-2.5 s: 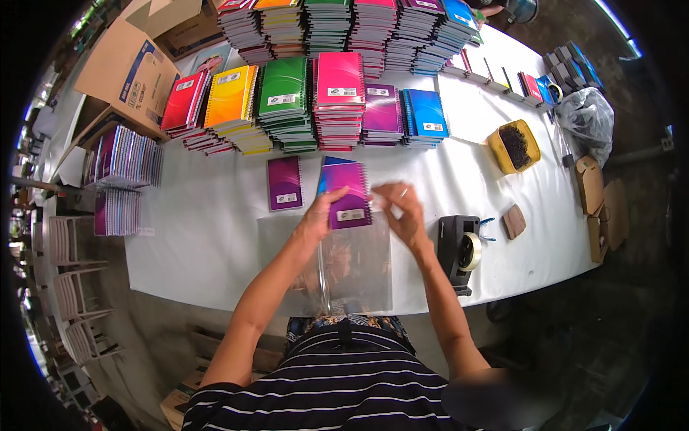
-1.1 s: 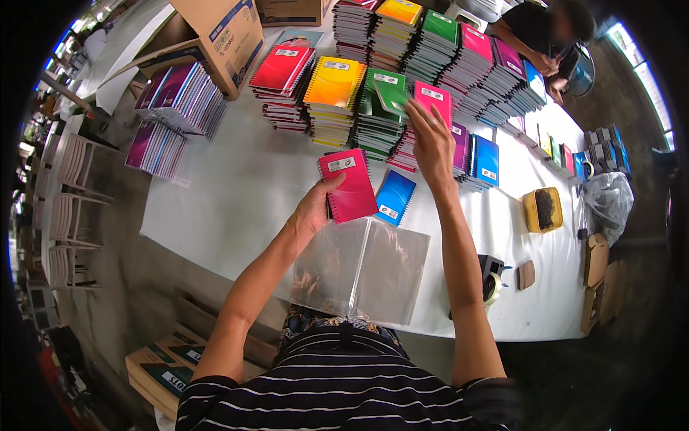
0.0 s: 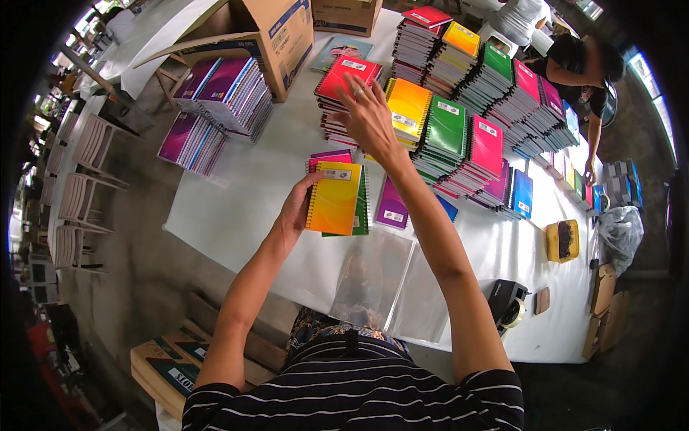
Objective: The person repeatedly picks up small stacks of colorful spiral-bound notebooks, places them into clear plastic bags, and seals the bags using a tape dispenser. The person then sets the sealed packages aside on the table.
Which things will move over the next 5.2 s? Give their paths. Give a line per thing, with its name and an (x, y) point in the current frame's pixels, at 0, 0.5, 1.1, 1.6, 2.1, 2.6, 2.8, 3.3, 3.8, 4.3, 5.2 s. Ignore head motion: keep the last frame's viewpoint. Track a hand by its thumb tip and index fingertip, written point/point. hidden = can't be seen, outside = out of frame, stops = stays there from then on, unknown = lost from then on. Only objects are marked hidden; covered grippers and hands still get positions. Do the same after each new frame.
stack of spiral notebooks: (336, 197) (343, 205) (407, 229) (426, 216) (424, 212) (399, 206) (388, 205) (371, 208) (386, 221) (424, 253) (426, 282)
red spiral notebook: (348, 80) (346, 188) (402, 229) (419, 210) (419, 209) hidden hidden hidden hidden hidden hidden
green spiral notebook: (360, 207) (354, 234) (393, 243) (425, 251) (425, 247) (404, 244) (395, 242) hidden hidden hidden hidden
green spiral notebook: (446, 127) (446, 127) (446, 127) (446, 127) (446, 127) (449, 127) (462, 140) (371, 200) hidden hidden hidden
yellow spiral notebook: (334, 198) (344, 219) (385, 201) (399, 190) (399, 198) hidden hidden hidden hidden hidden hidden
yellow spiral notebook: (408, 107) (408, 107) (408, 107) (408, 107) (408, 107) (408, 107) (408, 107) (406, 106) (403, 203) (420, 251) hidden
pink spiral notebook: (486, 145) (486, 145) (486, 145) (491, 146) (492, 152) (398, 205) (386, 204) (349, 237) hidden hidden hidden
left hand: (321, 172)/(338, 172) (321, 174)/(342, 175) (397, 203)/(403, 204) (415, 192)/(419, 190) (397, 174)/(423, 182) (383, 171)/(399, 175) (369, 173)/(386, 177) (355, 182)/(375, 185) (357, 174)/(395, 185) (405, 225)/(425, 235) (418, 300)/(418, 237)
right hand: (345, 113)/(340, 95) (372, 150)/(364, 150) (445, 216)/(438, 205) (482, 168)/(480, 157) (492, 180)/(493, 169) (450, 150)/(447, 140) (482, 145)/(477, 137) (402, 134)/(395, 123) (428, 178)/(418, 176) (521, 199)/(532, 202) (413, 298)/(434, 269)

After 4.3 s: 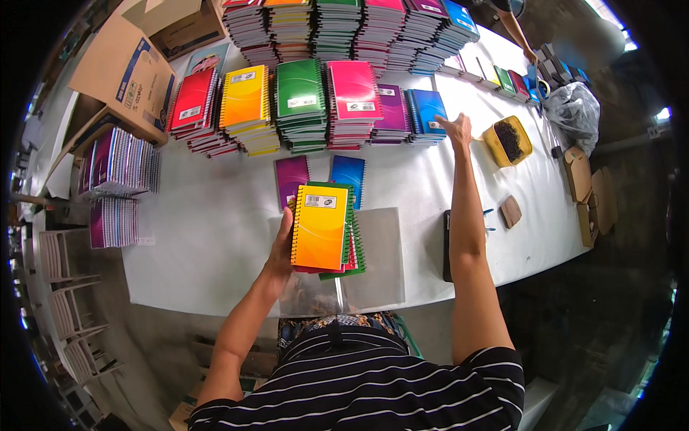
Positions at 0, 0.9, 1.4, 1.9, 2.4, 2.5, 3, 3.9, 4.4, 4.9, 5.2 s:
stack of spiral notebooks: (324, 227) (346, 253) (344, 258) (343, 258) (343, 258) (344, 258) (345, 256) (335, 247) (334, 252) (334, 252) (328, 251)
blue spiral notebook: (428, 112) hidden hidden hidden hidden hidden (344, 268) (350, 242) (390, 247) (385, 254) (319, 242)
red spiral notebook: (193, 99) (193, 99) (193, 99) (193, 99) (193, 99) (193, 99) (193, 99) (199, 88) (190, 123) (331, 238) (340, 245)
yellow spiral notebook: (321, 226) hidden hidden hidden hidden hidden hidden (330, 248) (330, 248) (330, 248) hidden
left hand: (291, 209)/(325, 205) (347, 274)/(317, 211) (345, 273)/(320, 224) (318, 256)/(321, 217) (316, 263)/(316, 216) (318, 267)/(316, 215) (320, 273)/(328, 229) (223, 98)/(195, 81) (221, 148)/(224, 108) (338, 254)/(336, 232) (314, 245)/(296, 218)
right hand: (435, 118)/(451, 116) (348, 272)/(358, 234) (341, 273)/(356, 237) (340, 274)/(352, 241) (340, 274)/(352, 241) (340, 274)/(353, 241) (340, 268)/(352, 237) (349, 241)/(369, 237) (395, 239)/(404, 244) (389, 244)/(384, 236) (341, 212)/(342, 212)

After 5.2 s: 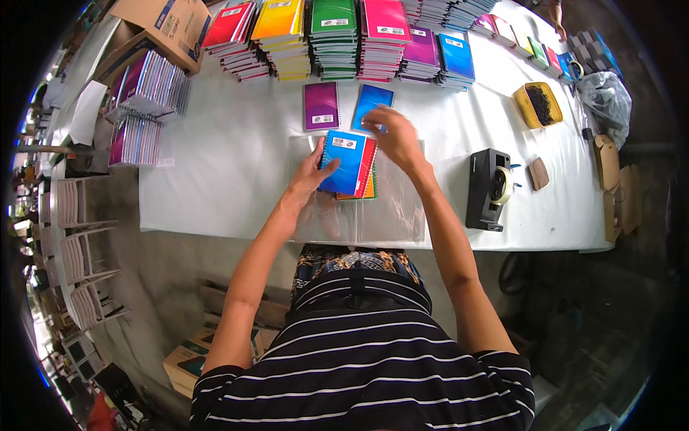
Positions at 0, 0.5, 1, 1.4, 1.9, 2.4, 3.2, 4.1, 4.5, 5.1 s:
stack of spiral notebooks: (352, 169) (354, 171) (364, 186) (365, 185) (361, 180) stops
clear plastic wrapping sheet: (361, 205) (361, 205) (361, 205) (361, 205) (361, 205) (361, 205) (361, 205) (358, 193) (352, 191) (353, 189)
blue spiral notebook: (343, 163) (350, 172) (353, 178) (356, 183) (360, 189) (361, 181) (360, 183) (364, 184) (365, 184) (358, 181)
red spiral notebook: (365, 167) (370, 153) hidden hidden hidden hidden hidden hidden hidden hidden
left hand: (338, 161)/(324, 138) (348, 185)/(336, 151) (366, 206)/(343, 151) (346, 203)/(344, 162) (342, 190)/(341, 167) (349, 179)/(348, 180) (348, 182)/(349, 182) (335, 187)/(343, 180) (349, 183)/(340, 159) (361, 183)/(338, 158)
right hand: (369, 130)/(371, 132) (356, 164)/(363, 162) (358, 208)/(373, 170) (364, 207)/(378, 169) (365, 189)/(376, 161) (368, 180)/(379, 186) (372, 184)/(380, 188) (428, 203)/(436, 202) (426, 203)/(426, 201) (361, 229)/(351, 223)

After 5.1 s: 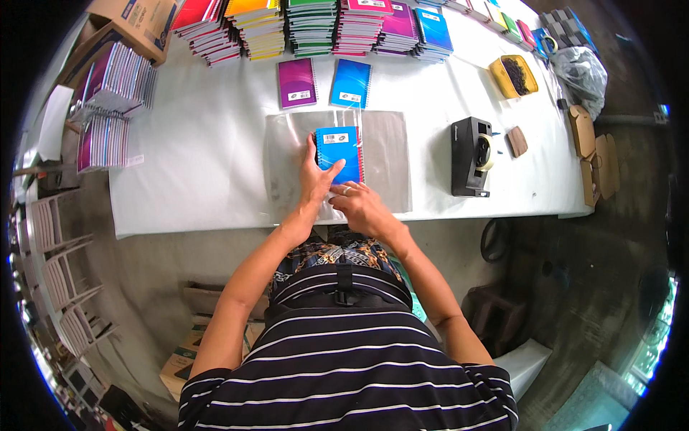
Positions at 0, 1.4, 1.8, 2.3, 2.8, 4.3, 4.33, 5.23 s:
left hand: (342, 158)/(314, 136) (286, 187)/(276, 169) (285, 196)/(280, 176) (336, 203)/(332, 175) (323, 112)/(339, 104) (334, 153)/(354, 153) (334, 153)/(355, 153) (335, 154)/(367, 119)
right hand: (347, 204)/(336, 200) (362, 176)/(341, 171) (364, 174)/(341, 170) (339, 173)/(332, 172) (337, 175)/(338, 175) (377, 182)/(352, 169) (377, 182)/(351, 169) (392, 183)/(375, 170)

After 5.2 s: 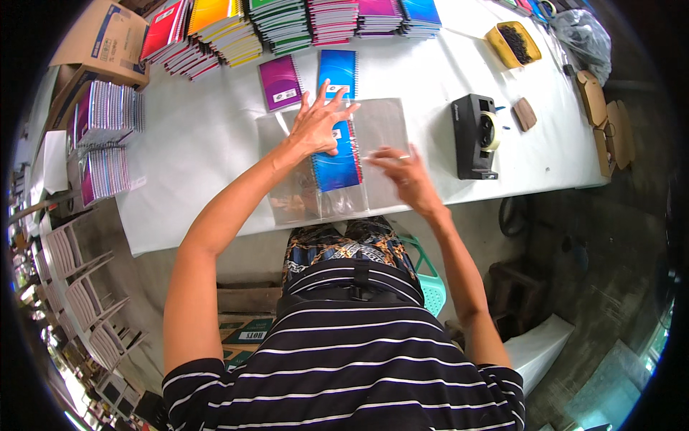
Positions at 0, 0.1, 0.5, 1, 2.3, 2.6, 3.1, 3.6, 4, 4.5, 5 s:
stack of spiral notebooks: (336, 156) (333, 160) (332, 154) (334, 155) (348, 159) (359, 149) stops
clear plastic wrapping sheet: (336, 161) (333, 163) (333, 158) (334, 160) (348, 159) (359, 149) (361, 151) (360, 149) (361, 148) (362, 150) (361, 155)
blue spiral notebook: (336, 156) (332, 160) (331, 154) (333, 156) (348, 180) hidden hidden hidden hidden hidden hidden
left hand: (329, 150)/(357, 109) (326, 154)/(360, 106) (321, 149)/(355, 99) (325, 151)/(355, 95) (328, 176)/(317, 135) (349, 172)/(326, 130) (342, 174)/(322, 136) (351, 172)/(355, 152) (353, 153)/(358, 134) (348, 148)/(356, 143) (336, 175)/(364, 142)
right hand: (392, 173)/(371, 163) (480, 162)/(480, 159) (495, 169)/(490, 168) (418, 168)/(428, 164) (355, 183)/(378, 124) (367, 175)/(381, 127) (379, 175)/(398, 129) (365, 173)/(370, 151) (372, 151)/(374, 142) (375, 145)/(371, 137) (420, 152)/(410, 146)

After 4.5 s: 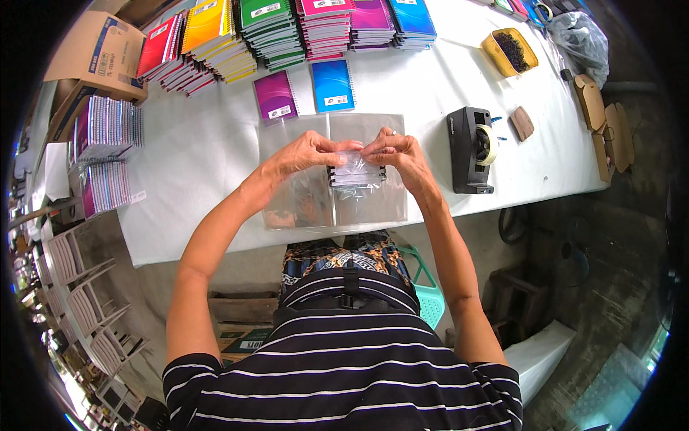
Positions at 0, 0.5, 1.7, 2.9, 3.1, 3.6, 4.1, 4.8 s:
clear plastic wrapping sheet: (356, 168) (356, 172) (359, 176) (371, 163) (364, 172) (369, 166) (361, 166) (360, 170)
left hand: (343, 166)/(350, 160) (331, 192)/(358, 160) (337, 187)/(363, 161) (345, 183)/(326, 117) (360, 172)/(330, 105) (332, 155)/(340, 100) (330, 193)/(333, 170) (344, 195)/(352, 171)
right hand: (370, 162)/(365, 155) (414, 169)/(404, 163) (381, 182)/(386, 192) (372, 193)/(381, 161) (367, 190)/(379, 153) (414, 170)/(407, 180) (361, 203)/(368, 203) (377, 206)/(379, 174)

